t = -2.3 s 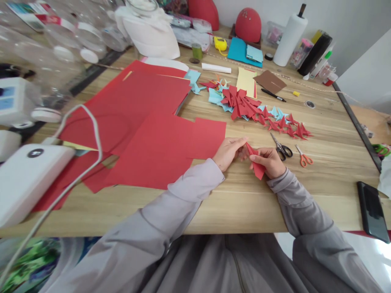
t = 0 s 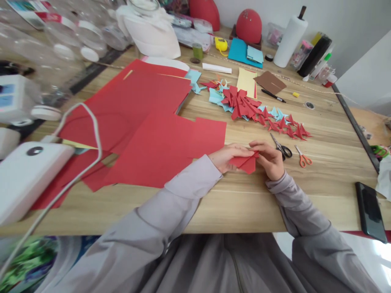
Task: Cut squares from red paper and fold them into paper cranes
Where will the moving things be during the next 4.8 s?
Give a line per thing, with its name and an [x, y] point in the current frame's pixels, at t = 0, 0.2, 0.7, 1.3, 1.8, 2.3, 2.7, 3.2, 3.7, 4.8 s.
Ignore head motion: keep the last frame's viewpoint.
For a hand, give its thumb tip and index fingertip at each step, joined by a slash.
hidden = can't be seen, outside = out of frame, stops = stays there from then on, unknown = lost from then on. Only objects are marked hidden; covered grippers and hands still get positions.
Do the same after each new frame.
partly folded red paper crane: [246, 163] [255, 132] [245, 143] [247, 144] [247, 146] [246, 147] [245, 146] stops
left hand: [256, 154]/[254, 157] [244, 140]/[248, 141] [253, 147]/[248, 144] [256, 149]/[254, 150] [258, 152]/[253, 150] [256, 151]/[252, 148] [259, 152]/[257, 149] [257, 150]/[253, 148] stops
right hand: [255, 155]/[250, 152] [258, 147]/[256, 155] [253, 151]/[252, 152] [254, 152]/[255, 149] [255, 153]/[257, 151] [257, 152]/[259, 150] [256, 153]/[257, 152] [257, 152]/[258, 150] [261, 151]/[259, 150] [270, 147]/[260, 145]

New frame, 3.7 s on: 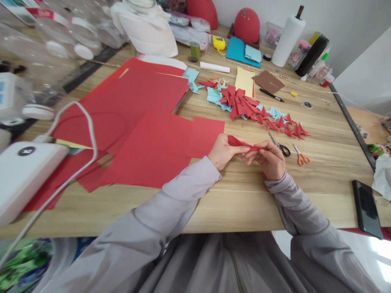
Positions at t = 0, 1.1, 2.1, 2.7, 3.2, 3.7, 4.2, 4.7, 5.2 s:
partly folded red paper crane: [242, 144] [241, 143] [244, 145] [247, 152] [248, 153] [249, 154] [245, 151] [250, 154] [243, 156]
left hand: [254, 149]/[251, 145] [252, 148]/[249, 145] [240, 137]/[246, 140] [252, 158]/[253, 151] [252, 158]/[251, 156] [254, 157]/[248, 157] [251, 159]/[253, 149] [250, 158]/[252, 159] [251, 154]/[251, 155]
right hand: [259, 150]/[257, 149] [269, 146]/[258, 144] [259, 150]/[255, 153] [253, 154]/[250, 151] [252, 155]/[247, 154] [250, 158]/[246, 153] [251, 154]/[250, 151] [249, 155]/[246, 155] [255, 155]/[253, 150]

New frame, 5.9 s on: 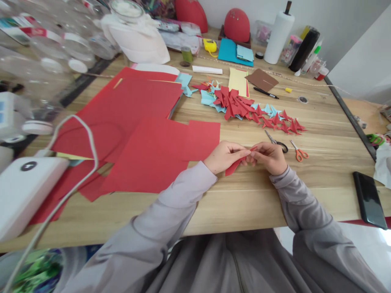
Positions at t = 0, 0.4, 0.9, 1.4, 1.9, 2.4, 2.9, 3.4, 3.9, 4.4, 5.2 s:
partly folded red paper crane: [238, 162] [235, 164] [233, 167] [233, 167] [233, 167] [245, 150] stops
left hand: [253, 153]/[252, 158] [252, 153]/[250, 159] [251, 154]/[250, 158] [250, 154]/[249, 158] [250, 154]/[248, 159] [245, 152]/[247, 154] [243, 154]/[242, 153] [239, 152]/[242, 152] [242, 152]/[243, 154] [246, 153]/[246, 155] [247, 153]/[248, 158]

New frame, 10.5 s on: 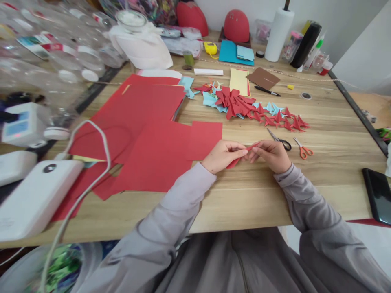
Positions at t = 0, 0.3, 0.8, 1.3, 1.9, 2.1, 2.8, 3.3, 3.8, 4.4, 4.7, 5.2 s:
partly folded red paper crane: [239, 159] [237, 161] [235, 165] [233, 166] [246, 152] [246, 152] [246, 152] [246, 152] [247, 149] [245, 153] [244, 154] [241, 152]
left hand: [250, 152]/[250, 155] [251, 154]/[251, 155] [253, 154]/[249, 159] [252, 154]/[249, 159] [242, 153]/[242, 158] [243, 153]/[241, 158] [242, 153]/[241, 157] [242, 153]/[242, 157] [241, 150]/[242, 148] [246, 153]/[249, 155] [246, 154]/[247, 156] [244, 160]/[251, 142]
right hand: [252, 149]/[250, 154] [252, 150]/[251, 151] [251, 153]/[248, 153] [252, 152]/[249, 151] [250, 152]/[246, 153] [251, 153]/[249, 155] [251, 154]/[251, 159] [248, 155]/[248, 156] [252, 151]/[251, 151] [246, 157]/[245, 154] [247, 156]/[246, 160] [250, 152]/[252, 158]

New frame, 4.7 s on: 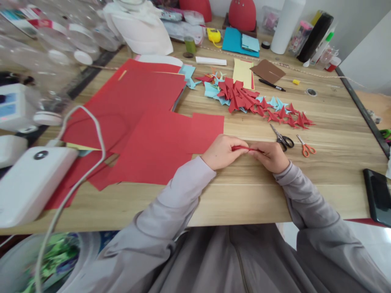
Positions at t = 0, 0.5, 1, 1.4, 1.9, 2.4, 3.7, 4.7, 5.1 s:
partly folded red paper crane: [246, 149] [243, 147] [243, 149] [242, 149] [244, 145] [245, 143] [242, 141] stops
left hand: [248, 149]/[249, 151] [246, 155]/[253, 137] [251, 148]/[249, 144] [251, 148]/[249, 145] [244, 142]/[251, 138] [244, 136]/[250, 133] [256, 145]/[250, 142] [254, 143]/[246, 126] [255, 147]/[251, 134]
right hand: [249, 152]/[248, 155] [253, 147]/[254, 154] [250, 152]/[250, 152] [250, 153]/[252, 154] [253, 149]/[255, 152] [253, 148]/[256, 151] [251, 149]/[251, 153] [251, 146]/[252, 152] [250, 149]/[250, 155]

